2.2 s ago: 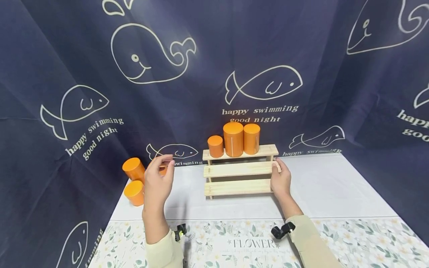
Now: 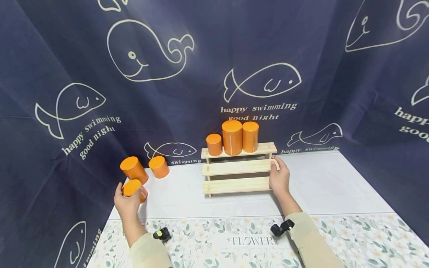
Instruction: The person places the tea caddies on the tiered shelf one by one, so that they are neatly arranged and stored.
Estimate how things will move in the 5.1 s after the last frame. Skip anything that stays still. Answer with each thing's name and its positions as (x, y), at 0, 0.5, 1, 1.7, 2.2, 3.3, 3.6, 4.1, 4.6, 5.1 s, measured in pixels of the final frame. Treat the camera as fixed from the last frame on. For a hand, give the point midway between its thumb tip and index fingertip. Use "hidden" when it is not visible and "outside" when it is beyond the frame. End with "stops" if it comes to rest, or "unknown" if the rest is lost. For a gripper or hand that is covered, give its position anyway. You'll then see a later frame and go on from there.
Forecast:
short orange tea caddy: (135, 191) (136, 191) (135, 187) (142, 177) (144, 174) (162, 166) (171, 165) (182, 163) (193, 162) (207, 164)
left hand: (131, 187) (130, 188) (128, 183) (137, 171) (143, 167) (162, 160) (170, 158) (182, 157) (195, 157) (211, 160)

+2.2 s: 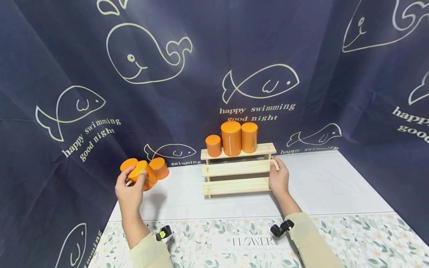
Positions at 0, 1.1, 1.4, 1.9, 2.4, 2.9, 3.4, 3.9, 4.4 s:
short orange tea caddy: (143, 175) (162, 167) (170, 166) (181, 163) (192, 163) (206, 164) (213, 166) (216, 167) (217, 167)
left hand: (143, 169) (162, 161) (170, 159) (182, 158) (194, 158) (210, 160) (219, 163) (223, 166) (224, 164)

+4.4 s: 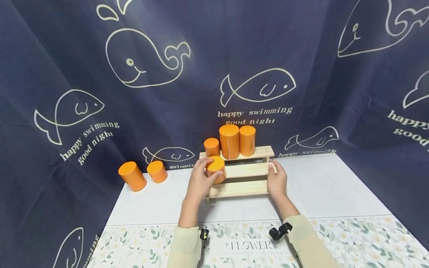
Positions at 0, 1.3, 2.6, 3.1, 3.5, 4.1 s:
left hand: (222, 166) (201, 155) (166, 168) (165, 171) stops

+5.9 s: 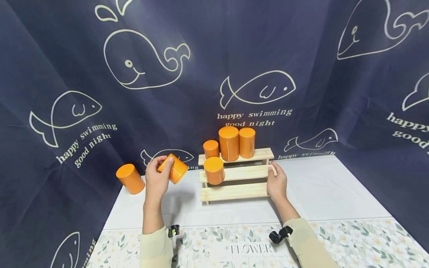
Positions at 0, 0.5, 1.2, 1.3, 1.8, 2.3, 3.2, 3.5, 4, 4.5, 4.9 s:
short orange tea caddy: (174, 168) (183, 172) (215, 175) (216, 174) (221, 173) (236, 173) (235, 170) stops
left hand: (173, 158) (186, 160) (222, 166) (223, 166) (232, 172) (245, 172) (246, 171) (245, 172) (243, 170) (243, 170) (229, 159)

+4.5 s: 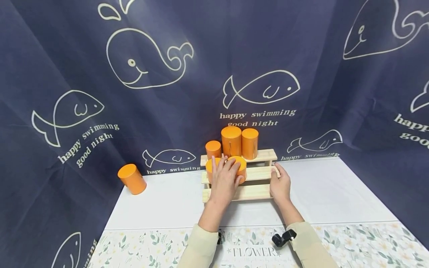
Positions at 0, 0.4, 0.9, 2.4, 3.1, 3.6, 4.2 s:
left hand: (246, 171) (231, 160) (192, 153) (129, 166) (133, 174) stops

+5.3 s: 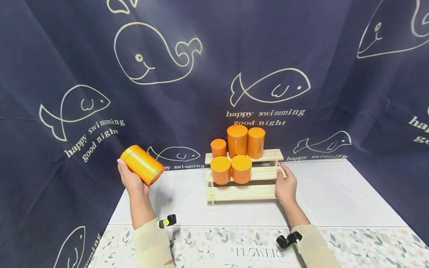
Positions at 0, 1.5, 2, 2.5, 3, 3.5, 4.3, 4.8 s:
tall orange tea caddy: (143, 165) (163, 164) (174, 163) (190, 164) (199, 166) (205, 166) (218, 166) (226, 169)
left hand: (126, 155) (161, 146) (172, 145) (190, 146) (200, 147) (204, 147) (215, 151) (226, 153)

